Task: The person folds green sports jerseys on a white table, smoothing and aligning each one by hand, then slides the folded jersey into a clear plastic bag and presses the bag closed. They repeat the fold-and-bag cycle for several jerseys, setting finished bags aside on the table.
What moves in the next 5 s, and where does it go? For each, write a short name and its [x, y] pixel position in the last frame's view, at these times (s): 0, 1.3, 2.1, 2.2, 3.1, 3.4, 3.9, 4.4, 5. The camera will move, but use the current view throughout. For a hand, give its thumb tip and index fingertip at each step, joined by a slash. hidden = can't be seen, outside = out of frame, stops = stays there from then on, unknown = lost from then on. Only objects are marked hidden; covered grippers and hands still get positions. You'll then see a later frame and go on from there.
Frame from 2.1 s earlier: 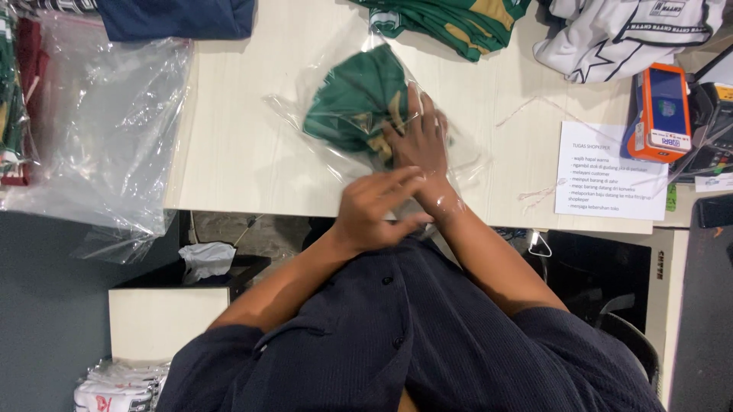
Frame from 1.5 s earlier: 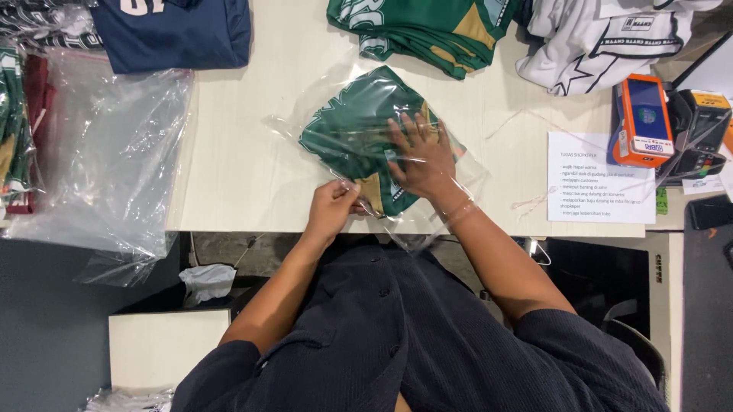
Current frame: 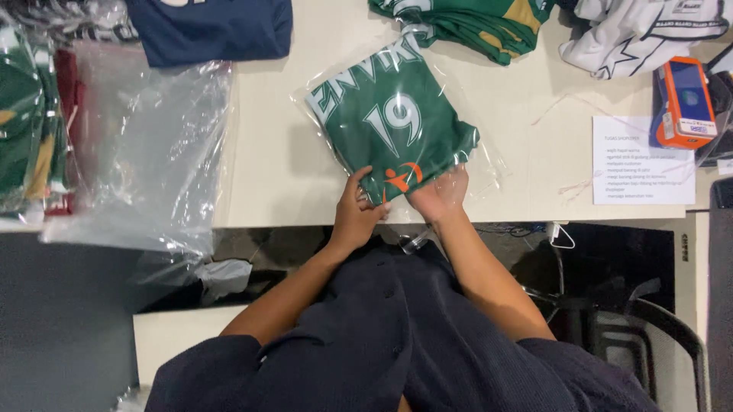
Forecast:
green jersey number 19: [392, 120] [397, 130] [405, 163] [405, 163] [405, 163] [405, 163] [388, 148] [388, 135] [453, 124]
clear plastic bag: [396, 132] [395, 128] [411, 158] [412, 159] [398, 168] [399, 163] [388, 148] [384, 134] [452, 128]
left hand: [388, 206]/[369, 167] [383, 194]/[370, 172] [403, 216]/[406, 216] [404, 217]/[408, 216] [377, 245]/[370, 239] [389, 248]/[394, 231] [357, 206]/[360, 209] [371, 186]/[363, 178] [384, 164]/[385, 150]
right hand: [451, 143]/[420, 133] [419, 144]/[424, 109] [421, 228]/[418, 220] [420, 228]/[416, 212] [679, 161]/[676, 153] [509, 152]/[503, 146] [482, 127]/[482, 133] [452, 141]/[447, 130] [482, 148]/[515, 110]

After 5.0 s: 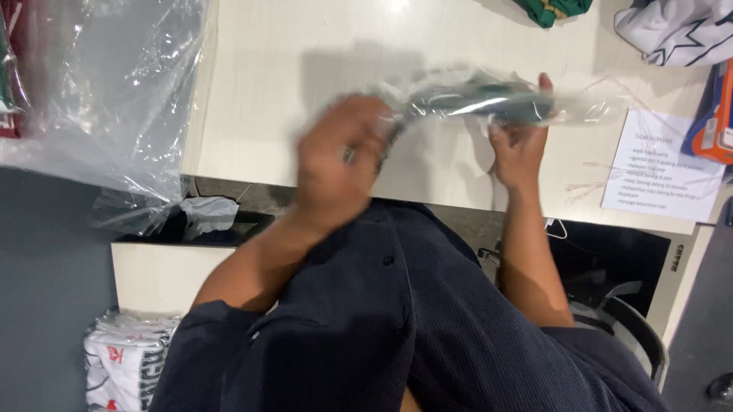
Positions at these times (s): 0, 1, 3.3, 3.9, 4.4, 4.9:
green jersey number 19: [464, 101] [429, 112] outside outside outside outside
clear plastic bag: [464, 98] [425, 114] outside outside outside outside
left hand: [376, 134]/[380, 117] [425, 93]/[431, 48] outside outside outside [406, 15]/[409, 2]
right hand: [494, 124]/[542, 84] [421, 114]/[439, 67] outside outside unknown

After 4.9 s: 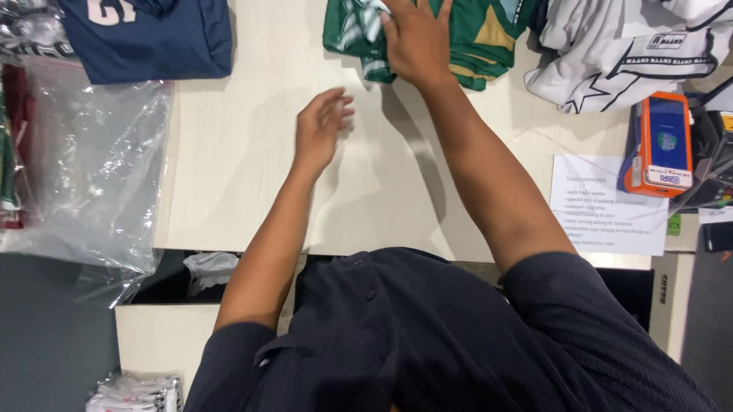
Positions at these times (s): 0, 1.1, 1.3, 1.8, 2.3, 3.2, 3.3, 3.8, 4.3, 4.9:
green jersey number 9: [429, 25] [348, 164] [386, 182] [362, 180] [326, 174] [360, 185] [362, 185] [375, 190] [381, 185] [400, 160]
left hand: [341, 97]/[345, 84] [290, 207]/[293, 176] [318, 202]/[324, 175] [329, 158]/[355, 145] [276, 148]/[308, 143] [232, 155]/[211, 133] [306, 170]/[293, 141] [322, 200]/[319, 163] [311, 177]/[312, 167] [327, 145]/[323, 126]
right hand: [386, 16]/outside [442, 177]/[440, 162] [467, 208]/[460, 192] [404, 168]/[400, 148] [376, 153]/[383, 135] [494, 181]/[518, 162] [472, 170]/[498, 154] [617, 201]/[629, 187] [582, 188]/[579, 184] [564, 174]/[568, 148]

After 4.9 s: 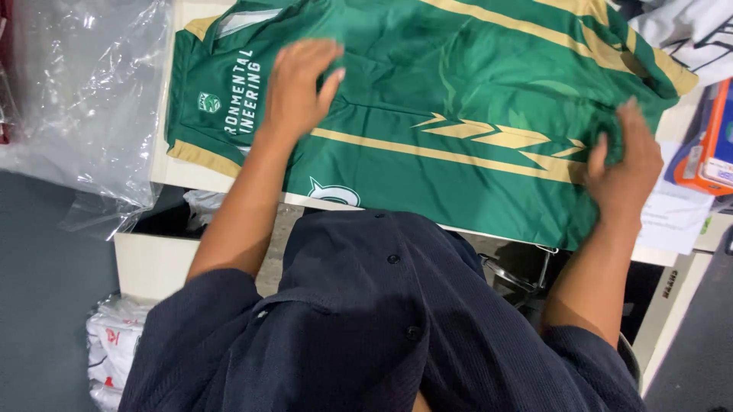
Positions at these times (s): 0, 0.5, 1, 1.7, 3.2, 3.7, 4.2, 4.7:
green jersey number 9: [424, 103] [429, 107] [432, 133] [431, 126] [430, 93] [435, 74] [431, 75] [423, 82]
left hand: [339, 76]/[337, 50] [331, 127]/[328, 113] [310, 241]/[303, 229] [309, 233]/[306, 220] [223, 153]/[220, 140] [324, 83]/[322, 56] [358, 63]/[352, 32] [346, 114]/[348, 70]
right hand: [606, 145]/[621, 115] [637, 175]/[637, 163] [595, 261]/[602, 242] [590, 278]/[587, 260] [660, 172]/[665, 161] [607, 142]/[671, 118] [611, 115]/[655, 88] [552, 139]/[572, 95]

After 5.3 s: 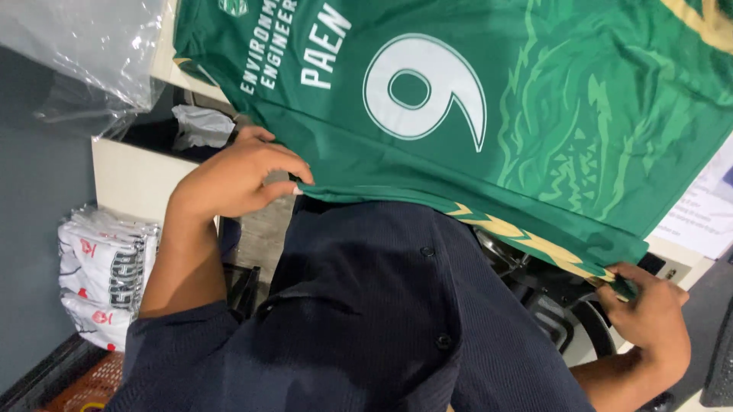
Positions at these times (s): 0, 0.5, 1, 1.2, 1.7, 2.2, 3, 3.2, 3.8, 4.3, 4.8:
green jersey number 9: [458, 103] [487, 38] [492, 31] [495, 32] [482, 29] [470, 28] [484, 38] [482, 50] [470, 72] [473, 59] [472, 50]
left hand: [295, 194]/[308, 184] outside [236, 14]/outside outside outside outside outside outside outside outside [416, 9]/outside
right hand: [599, 288]/[610, 278] [674, 141]/[696, 134] [686, 161]/[713, 151] [695, 151]/[724, 130] [702, 71]/outside [727, 48]/outside outside outside [635, 177]/[658, 166] [628, 136]/[680, 113] [669, 158]/[728, 165]

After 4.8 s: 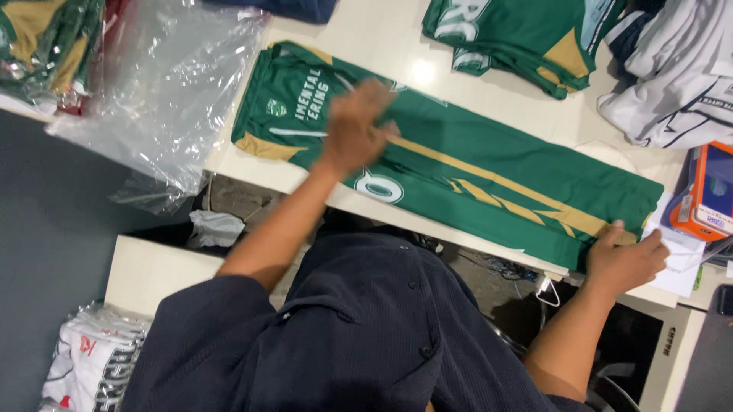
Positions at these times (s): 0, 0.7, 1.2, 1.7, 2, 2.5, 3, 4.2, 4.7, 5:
green jersey number 9: [441, 158] [427, 148] [395, 135] [393, 132] [405, 138] [367, 121] [369, 129] [391, 98] [398, 117] [404, 123]
left hand: [395, 130]/[394, 93] [454, 151]/[461, 129] [418, 156]/[430, 112] [476, 215]/[502, 185] [491, 212]/[522, 191] [323, 124]/[309, 109] [323, 119]/[311, 122] [378, 129]/[375, 99] [405, 166]/[391, 113] [399, 161]/[383, 119]
right hand: [614, 225]/[660, 226] [601, 179]/[630, 169] [515, 182]/[536, 156] [512, 188]/[533, 163] [548, 194]/[577, 174] [405, 67]/[414, 61] [393, 101]/[405, 68] [434, 126]/[440, 91] [433, 144]/[437, 112] [419, 133]/[441, 97]

